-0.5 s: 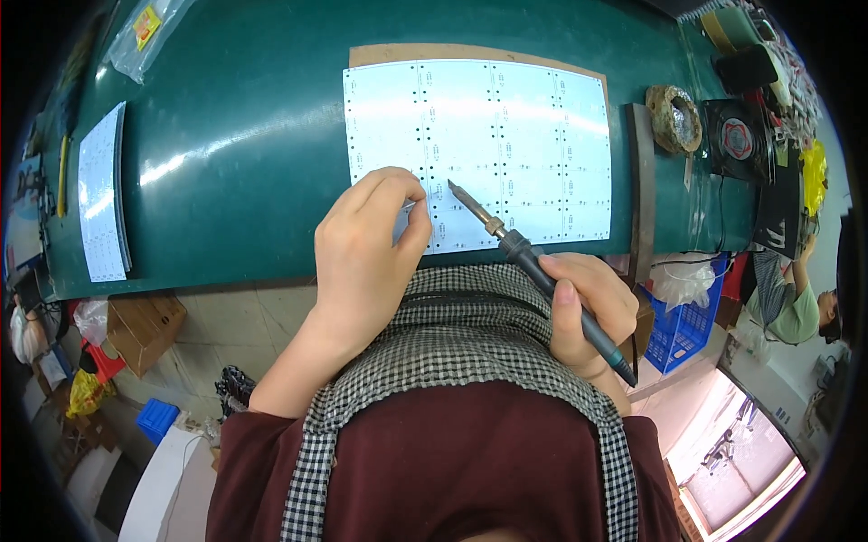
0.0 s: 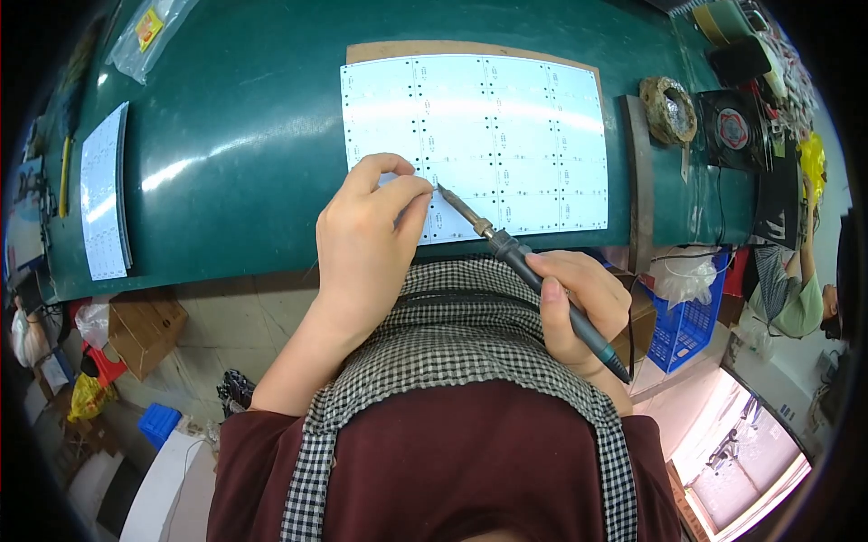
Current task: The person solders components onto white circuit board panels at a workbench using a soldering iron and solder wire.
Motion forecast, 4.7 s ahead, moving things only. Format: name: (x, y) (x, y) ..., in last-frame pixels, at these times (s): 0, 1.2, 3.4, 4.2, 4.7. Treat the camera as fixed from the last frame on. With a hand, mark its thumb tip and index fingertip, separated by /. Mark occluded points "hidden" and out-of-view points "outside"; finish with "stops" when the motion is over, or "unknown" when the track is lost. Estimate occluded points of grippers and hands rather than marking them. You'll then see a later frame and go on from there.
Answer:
soldering iron: (523, 266) (522, 291) (504, 134) (481, 137) (474, 150)
white circuit board panel: (477, 144) (479, 143) (489, 129) stops
thin solder wire: (429, 191) hidden hidden (346, 114) (350, 114)
left hand: (418, 199)/(417, 190) (415, 224)/(412, 220) (160, 101)/(167, 83) (360, 112)/(350, 109) (361, 112)/(352, 110)
right hand: (542, 278)/(536, 256) (541, 305)/(535, 285) (533, 145)/(522, 124) (501, 148)/(489, 126) (492, 160)/(482, 141)

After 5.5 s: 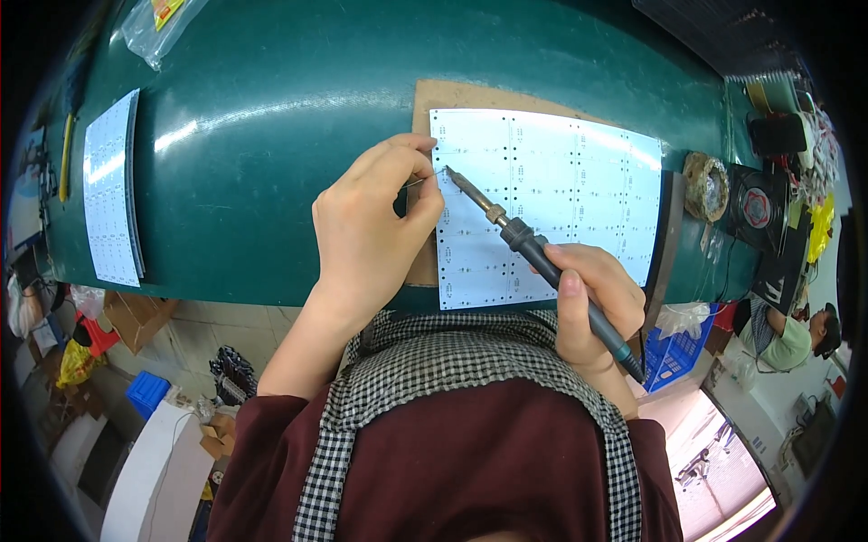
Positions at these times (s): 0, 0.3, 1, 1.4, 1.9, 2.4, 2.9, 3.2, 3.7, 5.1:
soldering iron: (536, 253) (533, 272) (527, 296) (536, 321) (529, 328) (523, 336) (527, 353) (523, 355) (520, 362) (663, 284)
white circuit board panel: (549, 207) (548, 207) (546, 209) (545, 209) (545, 210) (547, 213) (548, 214) (548, 215) (547, 215) (323, 243)
thin solder wire: (415, 183) (419, 193) (432, 214) (425, 251) (419, 251) (431, 255) (423, 283) (427, 279) (429, 287) hidden
left hand: (427, 182)/(420, 178) (425, 195)/(421, 188) (428, 220)/(426, 211) (430, 251)/(427, 241) (425, 254)/(423, 246) (431, 258)/(428, 251) (430, 285)/(425, 282) (428, 279)/(427, 277) (429, 289)/(430, 282) (208, 294)/(196, 267)
right hand: (558, 271)/(551, 249) (553, 288)/(548, 268) (547, 312)/(543, 291) (553, 337)/(553, 317) (548, 344)/(547, 325) (538, 348)/(536, 330) (543, 366)/(542, 351) (538, 365)/(536, 352) (535, 372)/(533, 361) (648, 275)/(665, 249)

